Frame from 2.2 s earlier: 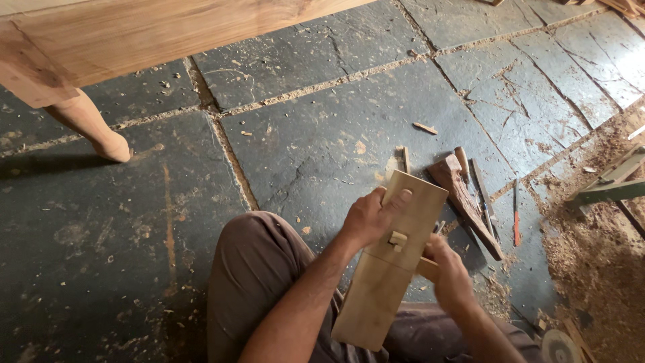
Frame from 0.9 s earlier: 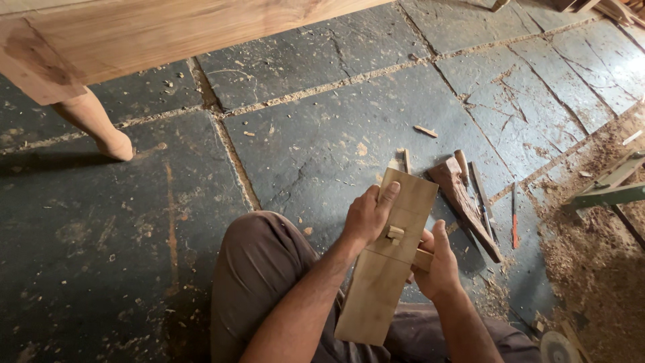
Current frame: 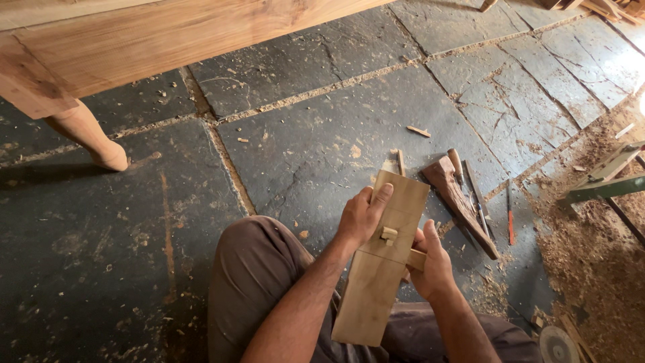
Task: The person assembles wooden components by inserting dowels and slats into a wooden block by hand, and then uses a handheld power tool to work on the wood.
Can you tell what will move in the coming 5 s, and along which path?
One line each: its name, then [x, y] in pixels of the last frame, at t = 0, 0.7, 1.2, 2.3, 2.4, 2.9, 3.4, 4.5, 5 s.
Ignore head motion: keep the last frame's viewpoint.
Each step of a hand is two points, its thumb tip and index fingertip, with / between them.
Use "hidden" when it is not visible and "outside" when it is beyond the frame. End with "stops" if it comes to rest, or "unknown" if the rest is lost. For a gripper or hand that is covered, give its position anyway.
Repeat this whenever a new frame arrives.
left hand: [389, 187]/[376, 209] [387, 186]/[383, 206] [395, 194]/[383, 214] [396, 196]/[384, 207] [397, 197]/[385, 206] [395, 195]/[383, 207] [399, 200]/[384, 202] stops
right hand: [433, 224]/[394, 227] [433, 224]/[397, 231] [435, 226]/[398, 232] [429, 228]/[400, 236] [429, 228]/[399, 235] [413, 256]/[400, 252] stops

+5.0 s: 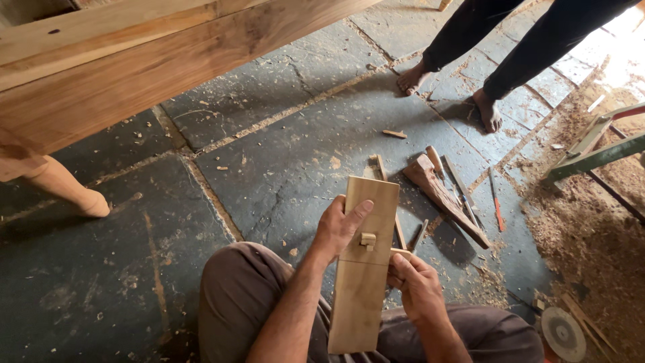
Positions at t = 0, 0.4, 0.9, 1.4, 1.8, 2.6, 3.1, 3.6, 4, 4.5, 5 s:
wooden block with square hole: [363, 264] [368, 266] [383, 277] [356, 240] [356, 235] [369, 230] [375, 234] [391, 224] [362, 211] [363, 197] [363, 197]
long grooved wooden slat: [368, 241] [367, 244] [374, 268] [342, 225] [345, 220] [352, 214] [346, 210] [339, 204] [340, 214] [344, 223] [355, 223]
short flat wooden slat: [401, 256] [407, 259] [411, 300] [390, 260] hidden hidden hidden [370, 252] stops
left hand: [370, 205]/[359, 206] [365, 202]/[363, 203] [387, 222]/[387, 223] [332, 182]/[338, 185] [330, 183]/[325, 184] [344, 210]/[346, 200] [351, 212]/[350, 198] [335, 184]/[327, 174] [328, 187]/[330, 187] [341, 195]/[330, 192] [325, 187]/[319, 186]
right hand: [400, 258]/[386, 254] [405, 258]/[393, 253] [406, 301]/[414, 315] [403, 275]/[403, 283] [381, 261]/[367, 257] [390, 264]/[385, 247] [398, 271]/[386, 255] [400, 244]/[401, 241] [375, 221]/[379, 218] [354, 255]/[348, 235] [389, 255]/[381, 244]

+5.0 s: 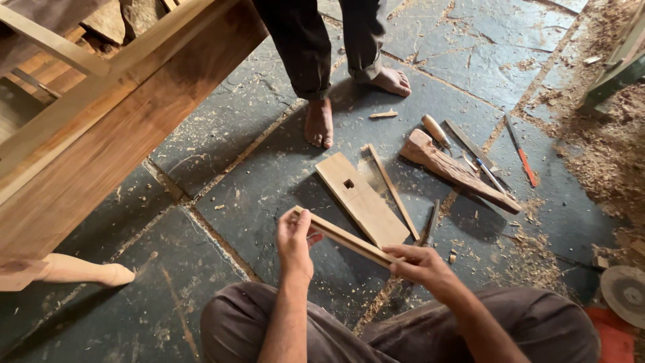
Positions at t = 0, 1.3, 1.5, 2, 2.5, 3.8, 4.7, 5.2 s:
long grooved wooden slat: [348, 239] [367, 205] [365, 206] [366, 212] [366, 212] [367, 210] [331, 210] [329, 210]
orange angle grinder: [615, 324] [615, 324] [615, 324] outside [480, 279] [432, 239] [350, 238] [343, 237]
left hand: [303, 213]/[302, 210] [331, 227]/[326, 221] [331, 232]/[316, 221] [428, 287]/[425, 275] [499, 362]/[459, 295] [343, 236]/[321, 213] [299, 231]/[301, 218] [302, 230]/[303, 219]
right hand: [393, 265]/[386, 251] [555, 253]/[556, 245] [622, 318]/[639, 316] [606, 301]/[621, 296] [501, 281]/[469, 257] [436, 240]/[433, 237] [357, 256]/[376, 239] [348, 256]/[368, 239]

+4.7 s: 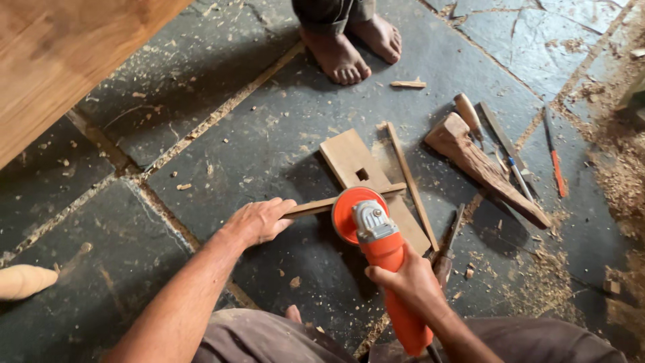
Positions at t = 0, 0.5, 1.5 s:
orange angle grinder: [388, 264] [374, 259] [404, 250]
right hand: [372, 271]/[389, 246] [359, 268]/[378, 244] [392, 258]/[407, 238]

